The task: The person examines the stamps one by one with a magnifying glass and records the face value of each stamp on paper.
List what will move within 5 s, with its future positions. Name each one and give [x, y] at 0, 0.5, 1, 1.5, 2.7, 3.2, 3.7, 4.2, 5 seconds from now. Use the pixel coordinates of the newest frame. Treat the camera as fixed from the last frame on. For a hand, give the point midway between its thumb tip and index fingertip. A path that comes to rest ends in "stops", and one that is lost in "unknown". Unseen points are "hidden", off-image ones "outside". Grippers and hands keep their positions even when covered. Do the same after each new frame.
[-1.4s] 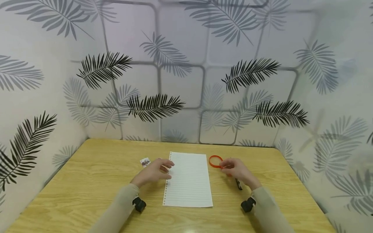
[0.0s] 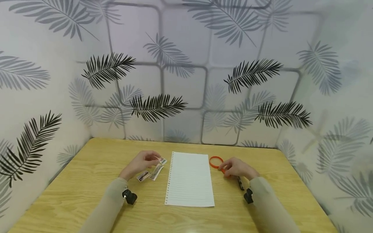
orange magnifying glass: [218, 164] [217, 164] [220, 159] [211, 158] [183, 168] [176, 170] [170, 172] [164, 175] [159, 177]
left hand: [163, 156] [160, 158] [157, 167] stops
right hand: [221, 168] [220, 168] [220, 165] [212, 164] [189, 175] [186, 175] [180, 175] [175, 178] [171, 180]

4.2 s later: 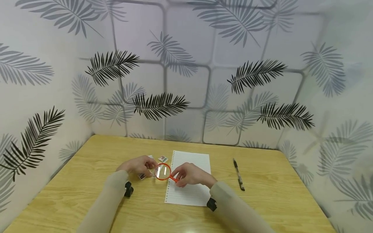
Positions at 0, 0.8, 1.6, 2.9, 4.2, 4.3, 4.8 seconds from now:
orange magnifying glass: [165, 173] [160, 176] [158, 179] [160, 179] [179, 170] [182, 170] [191, 167]
left hand: [158, 168] [158, 168] [158, 168] [159, 168] [161, 163] [164, 162] [174, 163]
right hand: [176, 176] [173, 179] [172, 181] [173, 182] [186, 177] [188, 176] [194, 174]

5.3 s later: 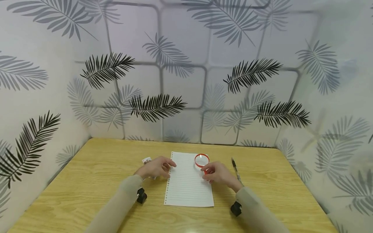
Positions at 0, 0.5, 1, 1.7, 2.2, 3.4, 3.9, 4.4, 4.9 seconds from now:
orange magnifying glass: [203, 163] [213, 163] [216, 163] stops
black pen: [237, 173] [237, 173] [237, 173] [237, 173] [237, 173] [237, 173] [230, 177] [231, 175] [222, 174]
right hand: [202, 170] [211, 169] [214, 168] [215, 168] [216, 167] [228, 165] [228, 165] [230, 164] [223, 163]

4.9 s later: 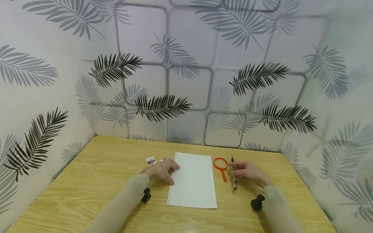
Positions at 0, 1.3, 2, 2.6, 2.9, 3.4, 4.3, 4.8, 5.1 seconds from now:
black pen: [234, 173] [206, 172] [204, 167] [206, 161] [202, 162] [198, 163] [194, 165] stops
right hand: [227, 165] [200, 162] [196, 164] [196, 154] [191, 158] [186, 164] [183, 167] stops

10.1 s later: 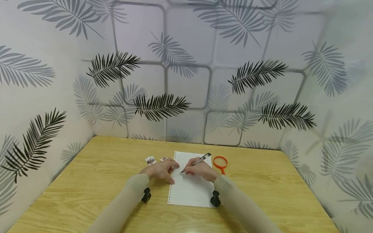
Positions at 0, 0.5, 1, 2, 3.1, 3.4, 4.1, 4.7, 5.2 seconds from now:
black pen: [196, 164] [197, 164] [197, 164] [197, 164] [197, 164] [196, 164] [197, 164] [199, 161] [204, 164]

